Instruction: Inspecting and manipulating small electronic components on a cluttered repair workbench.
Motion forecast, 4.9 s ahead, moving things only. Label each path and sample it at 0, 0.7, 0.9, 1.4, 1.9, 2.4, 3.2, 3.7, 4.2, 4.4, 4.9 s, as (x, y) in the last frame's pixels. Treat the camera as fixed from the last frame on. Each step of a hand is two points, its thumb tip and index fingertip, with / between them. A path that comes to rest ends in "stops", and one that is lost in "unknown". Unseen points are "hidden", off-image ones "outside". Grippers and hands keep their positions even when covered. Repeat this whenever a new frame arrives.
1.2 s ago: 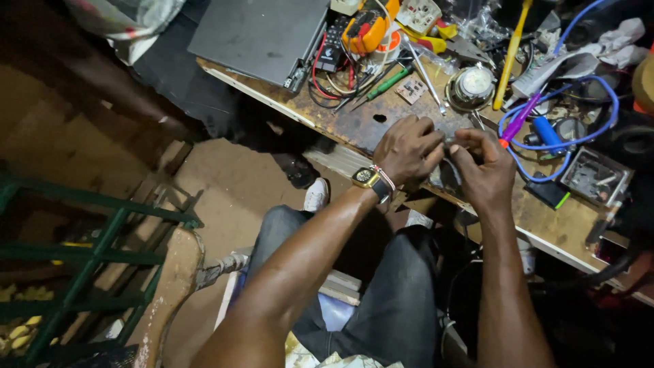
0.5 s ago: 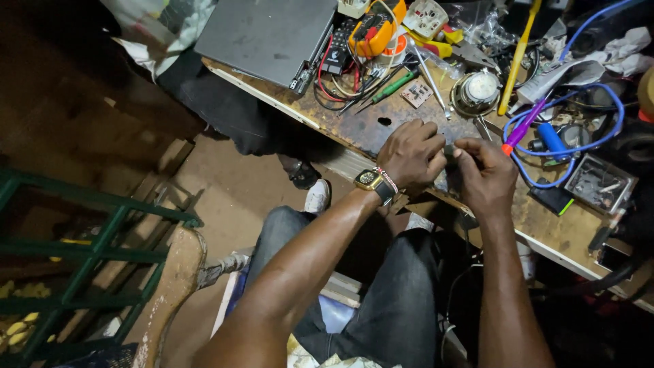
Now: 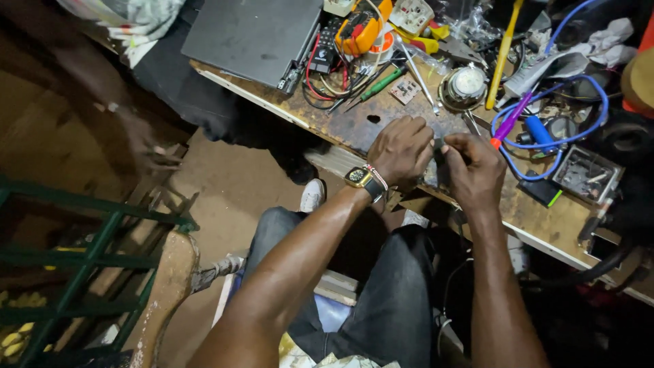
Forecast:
left hand: (431, 140)/(422, 146) (431, 139)/(424, 143) (438, 141)/(430, 139) (438, 140)/(426, 142) (441, 144)/(427, 147) (439, 144)/(429, 145) (440, 146)/(424, 149) (437, 147)/(423, 148) (432, 151)/(420, 151) (429, 155)/(424, 146) (435, 157)/(427, 145)

